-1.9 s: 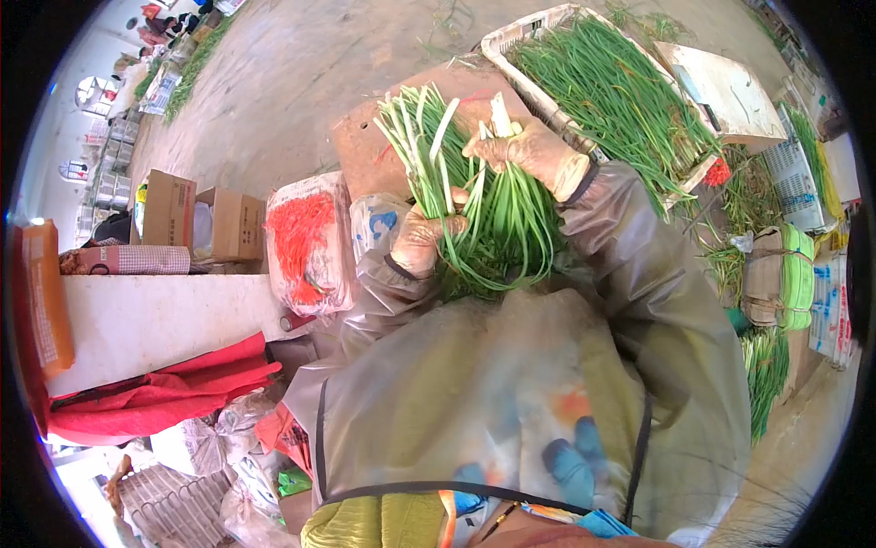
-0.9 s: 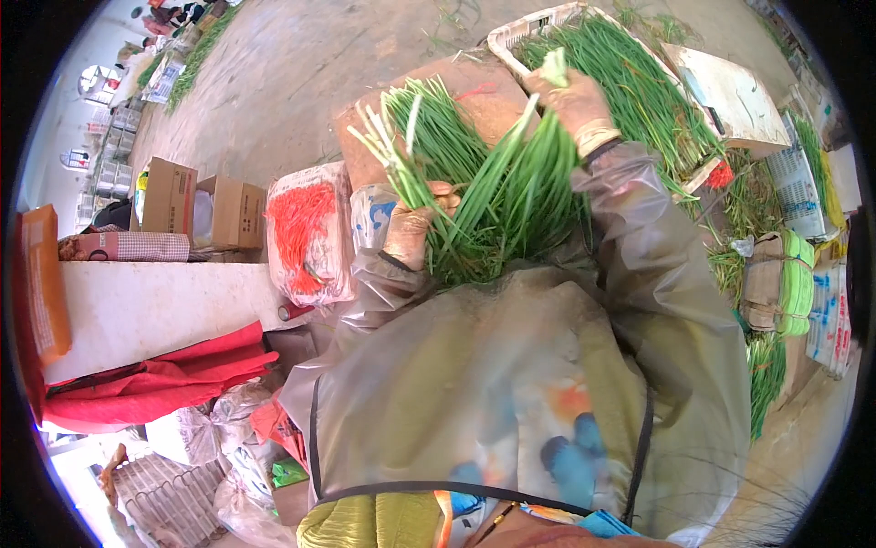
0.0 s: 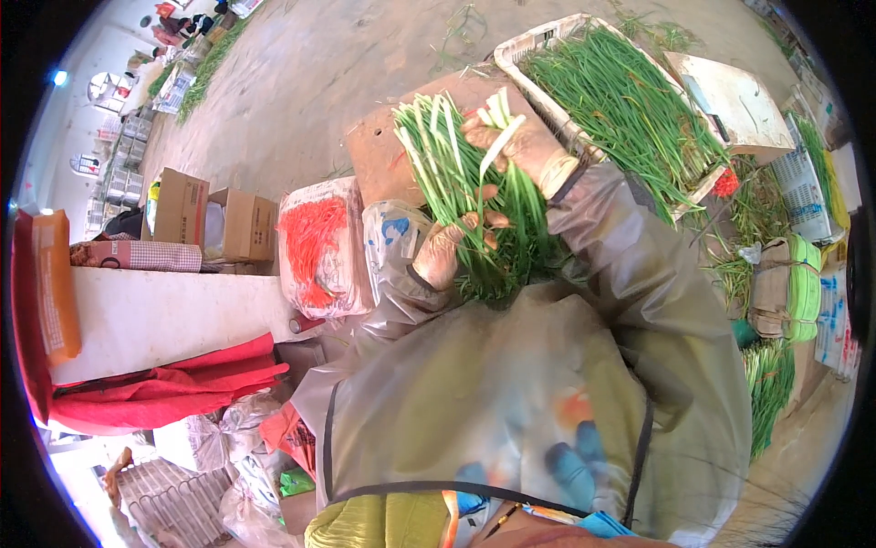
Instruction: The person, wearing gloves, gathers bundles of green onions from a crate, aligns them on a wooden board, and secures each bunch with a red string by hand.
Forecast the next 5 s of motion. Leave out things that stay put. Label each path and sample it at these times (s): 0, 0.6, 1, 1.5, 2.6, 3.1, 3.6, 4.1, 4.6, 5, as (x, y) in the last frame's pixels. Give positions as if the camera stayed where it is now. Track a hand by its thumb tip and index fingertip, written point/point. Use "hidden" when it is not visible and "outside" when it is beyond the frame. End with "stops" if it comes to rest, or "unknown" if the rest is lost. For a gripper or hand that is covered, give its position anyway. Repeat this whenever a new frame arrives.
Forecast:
bunch of peeled green onions: (520, 192) (513, 208) (538, 196) (539, 197) (547, 179) (543, 173) (558, 179) (536, 198) (569, 188) (555, 189)
handful of loose green onions: (456, 199) (450, 194) (441, 189) (441, 194) (398, 200) (451, 159) (476, 170) (456, 196) (447, 209) (451, 205)
left hand: (477, 214)/(491, 194) (476, 218)/(495, 209) (459, 201)/(455, 194) (463, 202)/(469, 196) (408, 186)/(418, 189) (486, 171)/(488, 157) (486, 181)/(507, 174) (482, 198)/(488, 187) (465, 204)/(462, 197) (473, 199)/(470, 187)
right hand: (472, 137)/(467, 134) (459, 154)/(459, 150) (498, 145)/(497, 144) (509, 129)/(515, 107) (529, 110)/(527, 105) (509, 99)/(512, 95) (518, 119)/(516, 117) (493, 152)/(494, 152) (562, 120)/(553, 109) (527, 124)/(520, 116)

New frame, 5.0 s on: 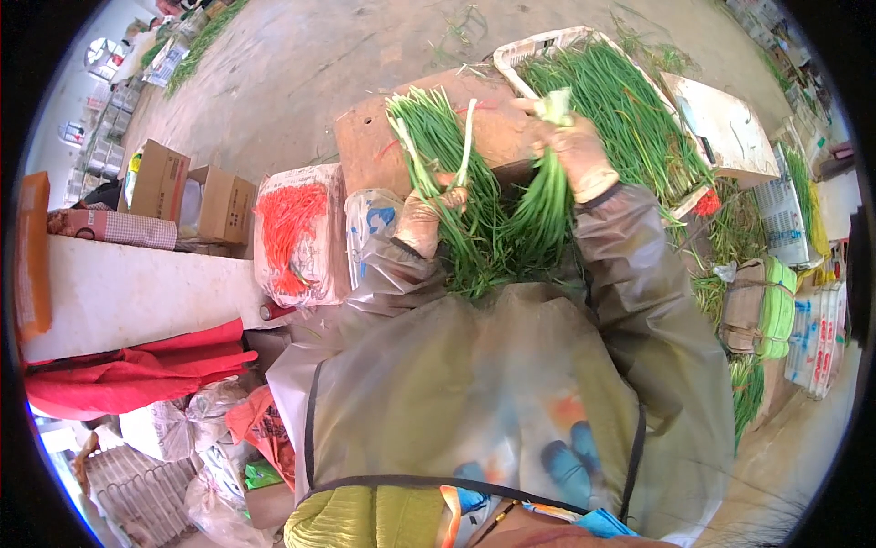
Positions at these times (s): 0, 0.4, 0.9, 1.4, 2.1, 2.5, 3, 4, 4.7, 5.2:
bunch of peeled green onions: (547, 192) (524, 204) (585, 167) (551, 200) (526, 209) (554, 200) (522, 213) (537, 204) (540, 199) (537, 188)
handful of loose green onions: (441, 199) (443, 199) (416, 201) (436, 186) (452, 193) (441, 195) (422, 197) (425, 193) (449, 196) (486, 189)
left hand: (463, 195)/(460, 182) (461, 189)/(461, 185) (421, 190)/(419, 186) (440, 178)/(481, 183) (451, 195)/(463, 197) (437, 193)/(449, 196) (421, 185)/(438, 188) (432, 184)/(437, 167) (452, 209)/(460, 201) (491, 205)/(500, 192)
right hand: (528, 125)/(521, 117) (480, 146)/(486, 139) (617, 75)/(602, 70) (518, 145)/(510, 132) (486, 172)/(484, 155) (533, 135)/(530, 125) (482, 184)/(483, 176) (510, 159)/(507, 158) (522, 155)/(518, 149) (521, 118)/(520, 108)

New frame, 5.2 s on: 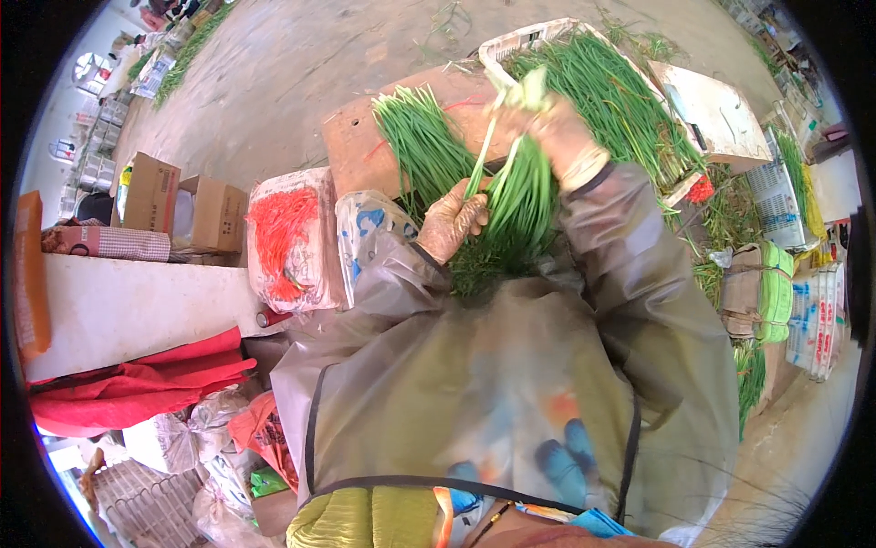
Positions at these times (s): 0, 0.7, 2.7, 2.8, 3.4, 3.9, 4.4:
bunch of peeled green onions: (523, 181) (612, 80) (482, 161) (477, 159) (434, 182) (381, 159) (438, 160)
left hand: (479, 200)/(488, 187) (455, 274)/(463, 271) (564, 229)/(564, 222) (558, 228)/(556, 221) (513, 224)/(519, 204) (437, 164)/(457, 122) (468, 142)/(469, 106)
right hand: (503, 112)/(502, 101) outside (520, 84)/(508, 77) (508, 86)/(495, 80) (528, 118)/(527, 120) (650, 81)/(642, 82) (504, 94)/(451, 70)

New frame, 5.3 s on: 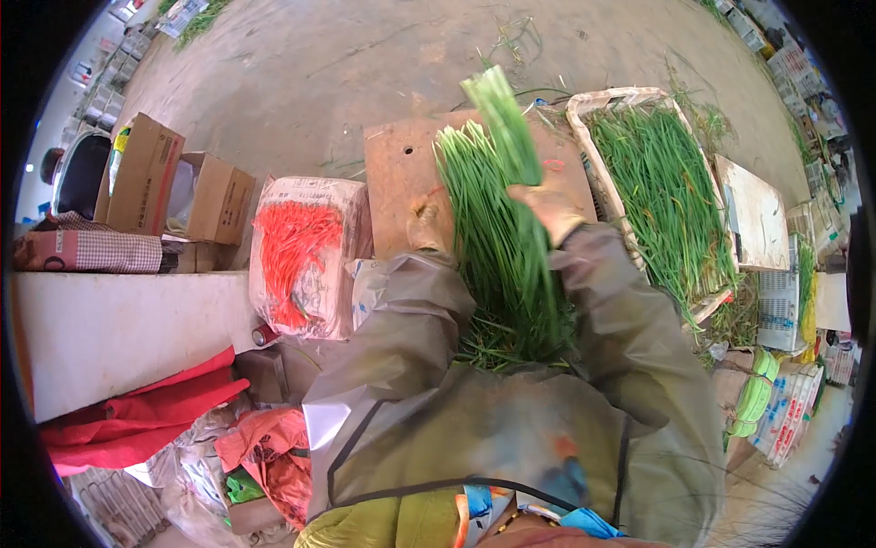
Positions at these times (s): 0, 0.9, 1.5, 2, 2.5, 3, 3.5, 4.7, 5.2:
handful of long green onions: hidden hidden hidden (681, 251) (695, 266) (741, 264) (642, 343) (485, 339) (503, 353)
left hand: (433, 197)/(430, 192) (477, 200)/(422, 179) (463, 200)/(433, 173) (471, 190)/(439, 160) (470, 216)/(464, 188) (606, 327)/(628, 302) (612, 385)/(657, 320) (476, 393)/(502, 343) (491, 384)/(527, 337)
right hand: (527, 200)/(535, 183) (562, 231)/(563, 216) (685, 285)/(689, 282) (701, 279)/(701, 281) (703, 317)/(710, 312) (706, 324)/(712, 310) (670, 364)/(655, 339) (675, 291)/(670, 271) (673, 271)/(643, 260)

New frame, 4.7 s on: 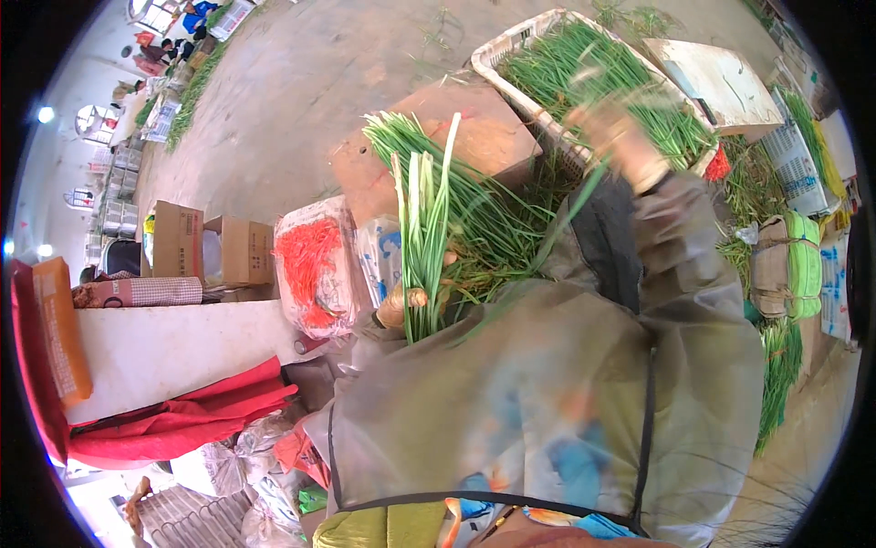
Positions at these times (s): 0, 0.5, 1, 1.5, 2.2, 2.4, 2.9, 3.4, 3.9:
handful of long green onions: (422, 253) (420, 250) (436, 231) (442, 233) (395, 240) (399, 244) (432, 236) (423, 230) (424, 228)
small bunch of peeled green onions: hidden hidden hidden (495, 187) (494, 214) (549, 195) (487, 217) (550, 196) (485, 217)
left hand: (425, 299)/(449, 257) (414, 276)/(445, 234) (435, 267)/(471, 228) (438, 254)/(471, 231) (400, 237)/(414, 213) (393, 244)/(408, 199) (434, 247)/(459, 221) (430, 232)/(438, 223) (438, 227)/(444, 202)
right hand: (586, 137)/(576, 125) (508, 106)/(489, 118) (470, 168)/(461, 164) (464, 183)/(469, 183) (495, 165)/(495, 169) (585, 89)/(582, 93) (450, 197)/(450, 186) (538, 130)/(529, 134) (452, 180)/(448, 174)

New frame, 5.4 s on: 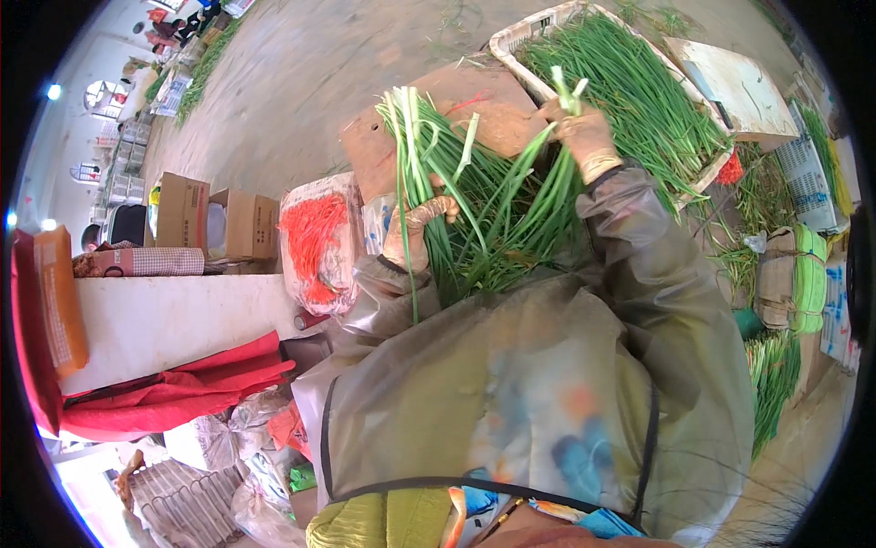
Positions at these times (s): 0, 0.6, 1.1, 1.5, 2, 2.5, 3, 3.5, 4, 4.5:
handful of long green onions: (427, 205) (445, 201) (449, 224) (417, 224) (448, 200) (445, 194) (457, 193) (463, 190) (461, 212) (477, 204)
small bunch of peeled green onions: (554, 185) (530, 201) (563, 206) (612, 180) (517, 192) (492, 196) (537, 206) (535, 194) (548, 184) (545, 191)
left hand: (446, 204)/(439, 182) (457, 212)/(469, 196) (454, 249)/(468, 220) (434, 242)/(439, 222) (454, 209)/(459, 193) (458, 184)/(460, 178) (474, 196)/(460, 169) (466, 191)/(465, 183) (457, 218)/(467, 205) (468, 193)/(476, 186)
right hand: (544, 111)/(543, 110) (477, 169)/(483, 173) (538, 171)/(533, 171) (616, 97)/(608, 95) (459, 147)/(461, 133) (473, 167)/(477, 166) (484, 152)/(481, 143) (494, 144)/(500, 137) (518, 122)/(530, 106) (503, 140)/(505, 130)

